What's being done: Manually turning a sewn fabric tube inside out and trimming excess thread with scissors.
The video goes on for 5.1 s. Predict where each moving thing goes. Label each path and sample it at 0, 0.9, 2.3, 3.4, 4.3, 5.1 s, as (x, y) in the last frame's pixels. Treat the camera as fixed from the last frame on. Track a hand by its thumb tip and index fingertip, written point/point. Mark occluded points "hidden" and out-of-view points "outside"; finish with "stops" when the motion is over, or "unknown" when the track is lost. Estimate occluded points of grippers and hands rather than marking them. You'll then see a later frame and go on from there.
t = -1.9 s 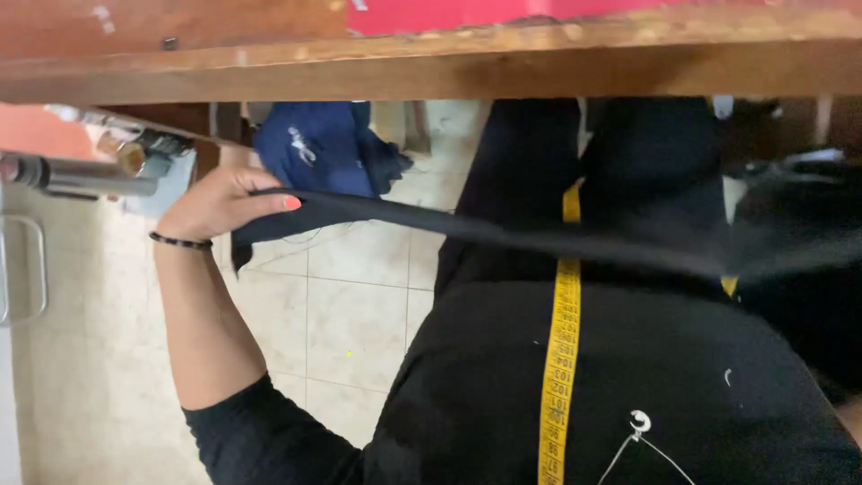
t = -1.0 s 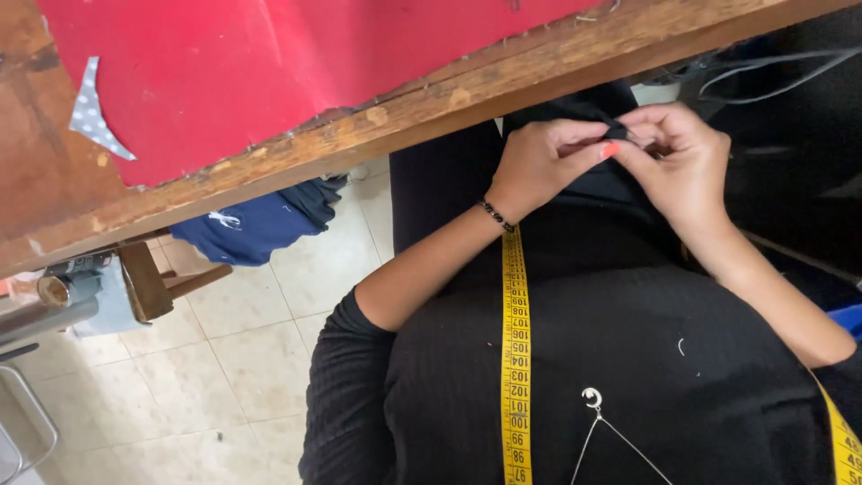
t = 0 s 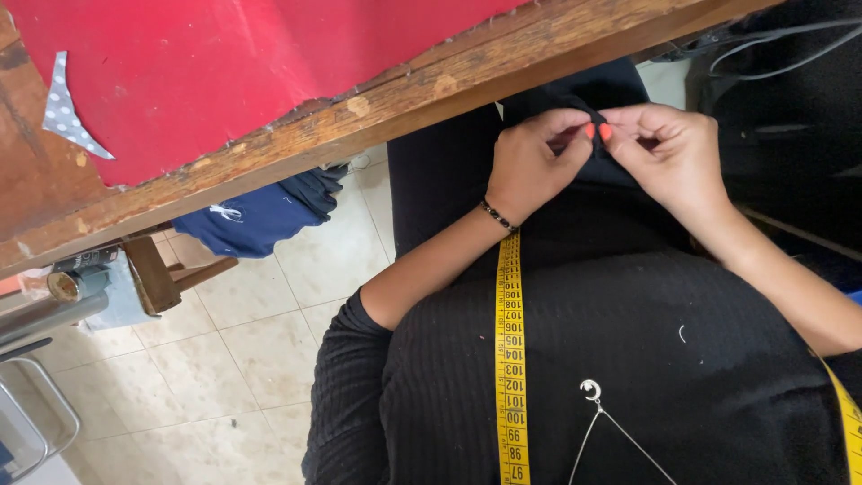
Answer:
left hand: (592, 134)/(591, 124) (590, 138)/(579, 110) (593, 138)/(590, 119) (584, 150)/(563, 135) (574, 151)/(563, 140) (593, 150)/(574, 137)
right hand: (601, 132)/(600, 116) (597, 129)/(607, 112) (579, 156)/(583, 125) (606, 129)/(603, 125) (605, 131)/(606, 128) (612, 127)/(615, 129)

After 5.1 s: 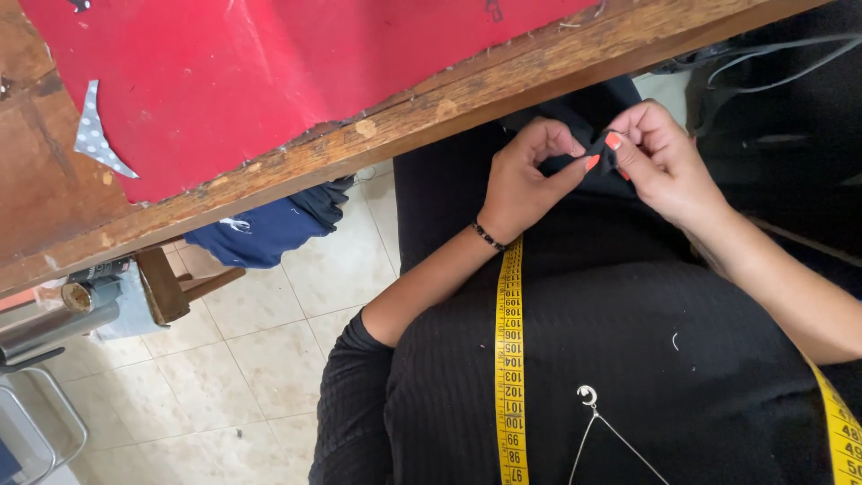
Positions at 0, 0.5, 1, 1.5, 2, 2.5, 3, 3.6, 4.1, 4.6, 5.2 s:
left hand: (591, 160)/(573, 147) (587, 161)/(562, 142) (571, 147)/(542, 143) (581, 155)/(565, 142) (596, 173)/(574, 152) (579, 161)/(557, 142) (588, 167)/(561, 139) (583, 164)/(557, 143) (595, 179)/(574, 153) (592, 167)/(573, 141) (593, 161)/(583, 153)

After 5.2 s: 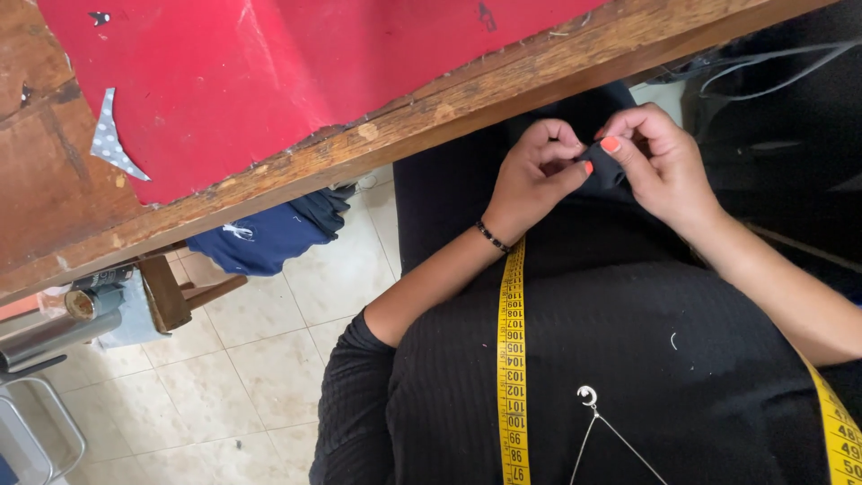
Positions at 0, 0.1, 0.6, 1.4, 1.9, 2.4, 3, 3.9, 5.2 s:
black fabric tube: (602, 167) (607, 167) (610, 161) (610, 171) (605, 167) (633, 167) (618, 151) (616, 167) (621, 164)
left hand: (589, 167)/(579, 159) (586, 171)/(581, 172) (600, 173)/(573, 161) (601, 178)/(577, 165) (591, 166)/(579, 161) (619, 193)/(615, 155) (604, 178)/(605, 175) (595, 177)/(593, 180) (607, 163)/(599, 166)
right hand: (607, 136)/(609, 137) (602, 141)/(602, 141) (613, 136)/(615, 139) (607, 136)/(608, 138) (621, 138)/(619, 137) (638, 120)/(634, 130) (627, 121)/(626, 122) (638, 153)/(637, 153) (639, 163)/(638, 156)

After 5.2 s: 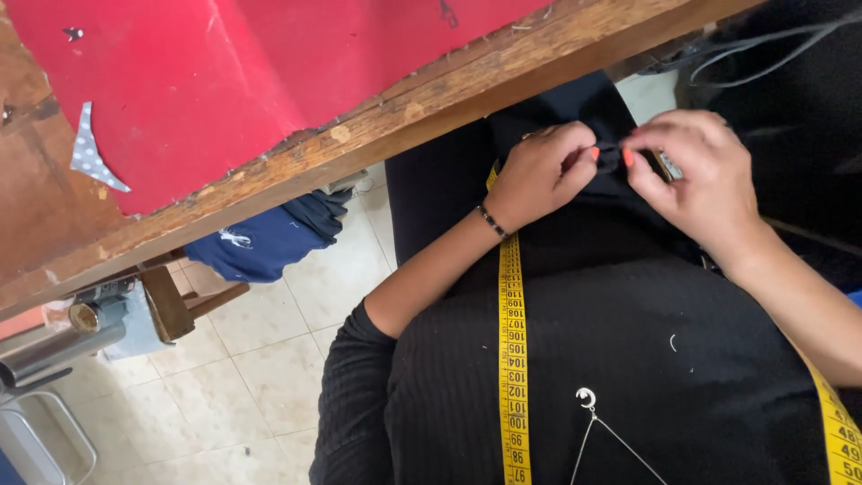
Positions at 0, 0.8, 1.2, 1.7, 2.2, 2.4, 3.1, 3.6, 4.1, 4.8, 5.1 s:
black fabric tube: (609, 158) (585, 157) (592, 152) (589, 145) (590, 168) (596, 175) (595, 181) (603, 168) (603, 168) (617, 218) (615, 223)
left hand: (594, 157)/(586, 160) (580, 164)/(569, 164) (575, 150)/(566, 161) (545, 129)/(552, 134) (567, 157)/(563, 153) (583, 176)/(576, 170) (593, 164)/(591, 159) (591, 165)/(597, 160) (574, 169)/(577, 167) (574, 201)/(582, 197) (594, 259)/(603, 247)
right hand: (627, 156)/(626, 149) (601, 162)/(596, 149) (603, 152)/(606, 148) (637, 147)/(642, 150) (618, 159)/(617, 157) (617, 157)/(615, 155) (599, 167)/(608, 157) (605, 160)/(609, 157) (620, 162)/(631, 165) (708, 234)/(690, 214) (628, 217)/(609, 178)

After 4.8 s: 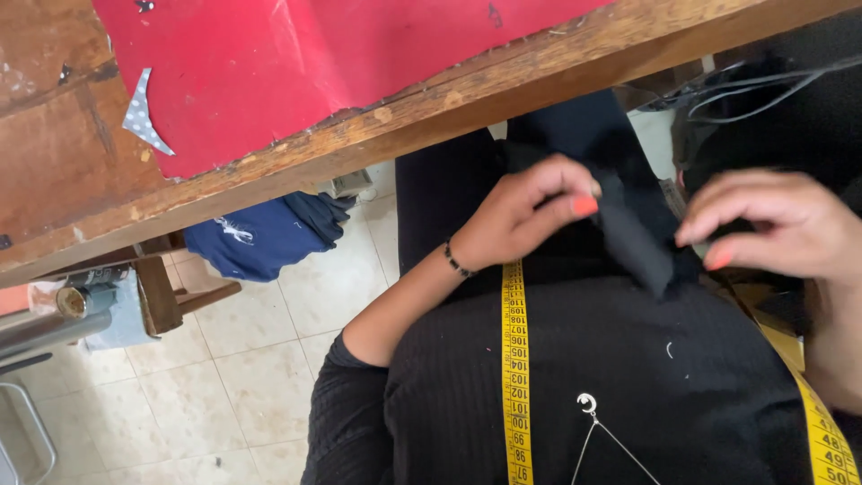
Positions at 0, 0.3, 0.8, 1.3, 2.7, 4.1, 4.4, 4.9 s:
black fabric tube: (622, 224) (620, 229) (599, 226) (591, 221) (589, 206) (599, 215) (596, 220) (599, 209)
left hand: (584, 206)/(590, 204) (600, 257)/(609, 247) (579, 220)/(583, 202) (567, 203)/(572, 198) (574, 211)/(546, 197) (578, 205)/(586, 182) (568, 191)/(584, 179) (586, 214)/(587, 186)
right hand: (703, 249)/(687, 230) (630, 227)/(614, 191) (616, 210)/(608, 199) (600, 189)/(610, 187) (604, 177)/(604, 180) (613, 193)/(624, 181) (614, 203)/(610, 186) (604, 197)/(627, 181)

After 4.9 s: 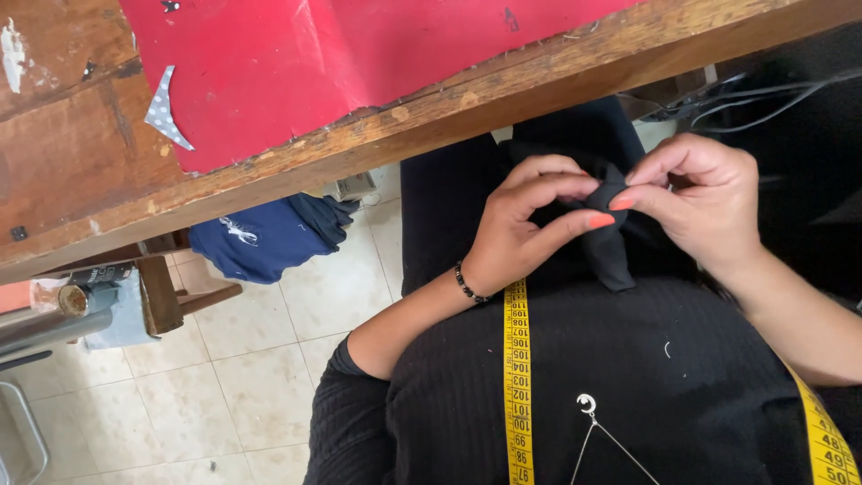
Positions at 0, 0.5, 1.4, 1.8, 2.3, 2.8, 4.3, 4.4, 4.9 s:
black fabric tube: (606, 210) (589, 224) (583, 214) (580, 216) (534, 253) (559, 245) (544, 206) (539, 227) (554, 229)
left hand: (593, 215)/(595, 187) (578, 203)/(580, 204) (567, 184)/(570, 183) (538, 204)/(526, 183) (507, 228)/(512, 220) (534, 221)/(536, 224) (508, 194)/(502, 185) (506, 198)/(498, 193) (523, 205)/(520, 201)
right hand: (610, 199)/(633, 183) (608, 191)/(615, 187) (604, 177)/(599, 157) (581, 180)/(564, 148) (534, 209)/(535, 202) (552, 205)/(558, 201) (547, 164)/(542, 161) (538, 174)/(532, 171) (566, 181)/(568, 181)

